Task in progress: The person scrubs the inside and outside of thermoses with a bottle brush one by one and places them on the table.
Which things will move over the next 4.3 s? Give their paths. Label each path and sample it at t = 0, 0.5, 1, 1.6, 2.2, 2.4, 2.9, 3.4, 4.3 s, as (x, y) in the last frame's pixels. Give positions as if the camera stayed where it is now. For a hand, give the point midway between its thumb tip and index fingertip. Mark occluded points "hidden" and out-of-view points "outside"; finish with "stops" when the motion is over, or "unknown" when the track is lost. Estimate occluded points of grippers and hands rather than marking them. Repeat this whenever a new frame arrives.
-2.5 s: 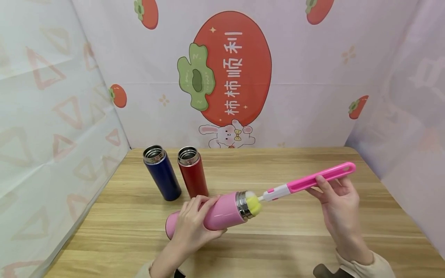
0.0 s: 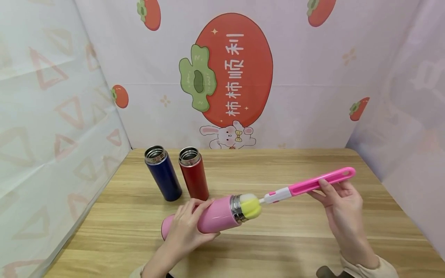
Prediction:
bottle brush with pink handle and yellow sponge: (284, 193) (293, 191) (305, 188) (321, 182) (304, 176) (301, 172) (296, 168) (298, 178) (306, 189)
left hand: (216, 219) (214, 219) (214, 217) (210, 217) (214, 219) (215, 219) (216, 219) (215, 216) (210, 212)
right hand: (325, 180) (337, 179) (350, 175) (369, 171) (347, 161) (343, 157) (341, 154) (344, 159) (348, 167)

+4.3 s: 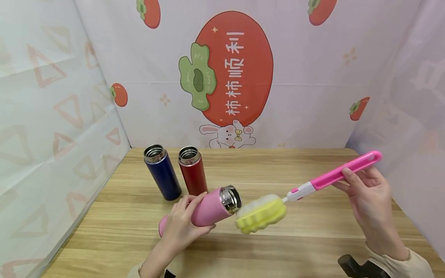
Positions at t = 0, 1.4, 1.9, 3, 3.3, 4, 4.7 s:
pink thermos: (202, 212) (204, 211) (210, 218) (226, 218) (226, 213) (226, 205) (228, 209)
bottle brush with pink handle and yellow sponge: (307, 188) (308, 175) (311, 179) (288, 157) (285, 164) (281, 191) (283, 176)
left hand: (210, 212) (210, 208) (209, 198) (219, 187) (215, 184) (214, 178) (218, 181)
right hand: (349, 167) (350, 159) (353, 162) (325, 142) (321, 147) (311, 167) (315, 157)

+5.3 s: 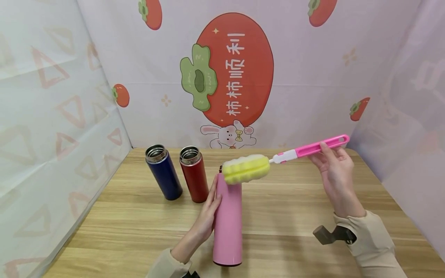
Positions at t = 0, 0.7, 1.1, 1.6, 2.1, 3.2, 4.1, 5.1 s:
pink thermos: (229, 218) (231, 213) (232, 214) (230, 207) (230, 205) (231, 208) (231, 216) (229, 213)
bottle brush with pink handle and yellow sponge: (289, 155) (294, 152) (292, 152) (287, 170) (285, 187) (286, 176) (289, 154) (296, 149)
left hand: (220, 185) (223, 192) (222, 191) (218, 187) (218, 184) (221, 187) (223, 192) (224, 194)
right hand: (325, 142) (333, 141) (330, 140) (320, 151) (315, 163) (317, 155) (324, 141) (334, 136)

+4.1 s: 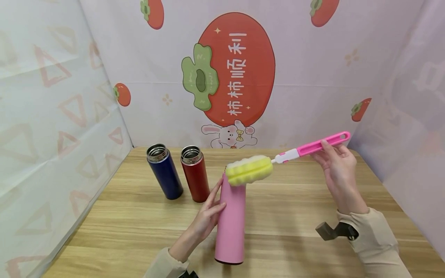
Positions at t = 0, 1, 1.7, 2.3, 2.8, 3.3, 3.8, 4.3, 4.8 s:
pink thermos: (232, 216) (230, 213) (232, 211) (232, 207) (231, 204) (231, 204) (231, 206) (231, 209) (232, 212)
bottle brush with pink handle and yellow sponge: (290, 154) (297, 150) (294, 151) (288, 168) (285, 185) (284, 196) (286, 180) (290, 161) (294, 153)
right hand: (326, 141) (336, 136) (332, 136) (321, 148) (313, 158) (307, 165) (314, 155) (324, 144) (331, 139)

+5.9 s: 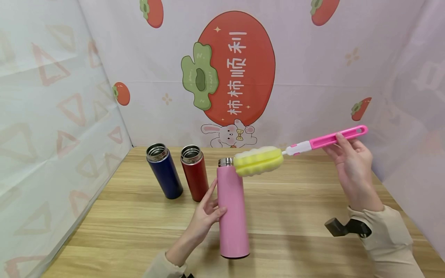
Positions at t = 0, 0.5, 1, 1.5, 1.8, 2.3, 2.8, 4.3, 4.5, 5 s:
pink thermos: (232, 209) (233, 207) (234, 204) (233, 203) (232, 204) (232, 207) (231, 208) (210, 182) (204, 176) (202, 170)
bottle brush with pink handle and yellow sponge: (302, 148) (298, 155) (291, 175) (285, 193) (283, 196) (289, 171) (295, 156) (308, 178) (303, 184) (293, 191)
left hand: (221, 194) (222, 192) (223, 188) (222, 188) (222, 189) (222, 192) (221, 193) (194, 173) (188, 169) (186, 165)
right hand: (341, 134) (334, 138) (321, 152) (308, 163) (306, 164) (320, 148) (332, 140) (346, 164) (340, 169) (328, 172)

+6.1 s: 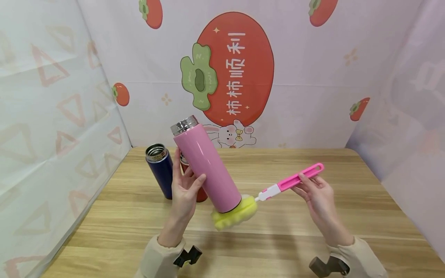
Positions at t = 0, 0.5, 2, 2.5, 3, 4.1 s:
pink thermos: (207, 165) (203, 165) (208, 172) (212, 172) (211, 175) (230, 176)
bottle brush with pink handle and yellow sponge: (271, 191) (278, 192) (272, 193) (272, 199) (287, 196) (312, 203)
left hand: (190, 161) (188, 163) (193, 169) (198, 171) (199, 173) (225, 176)
right hand: (303, 174) (312, 177) (303, 177) (303, 182) (322, 184) (349, 191)

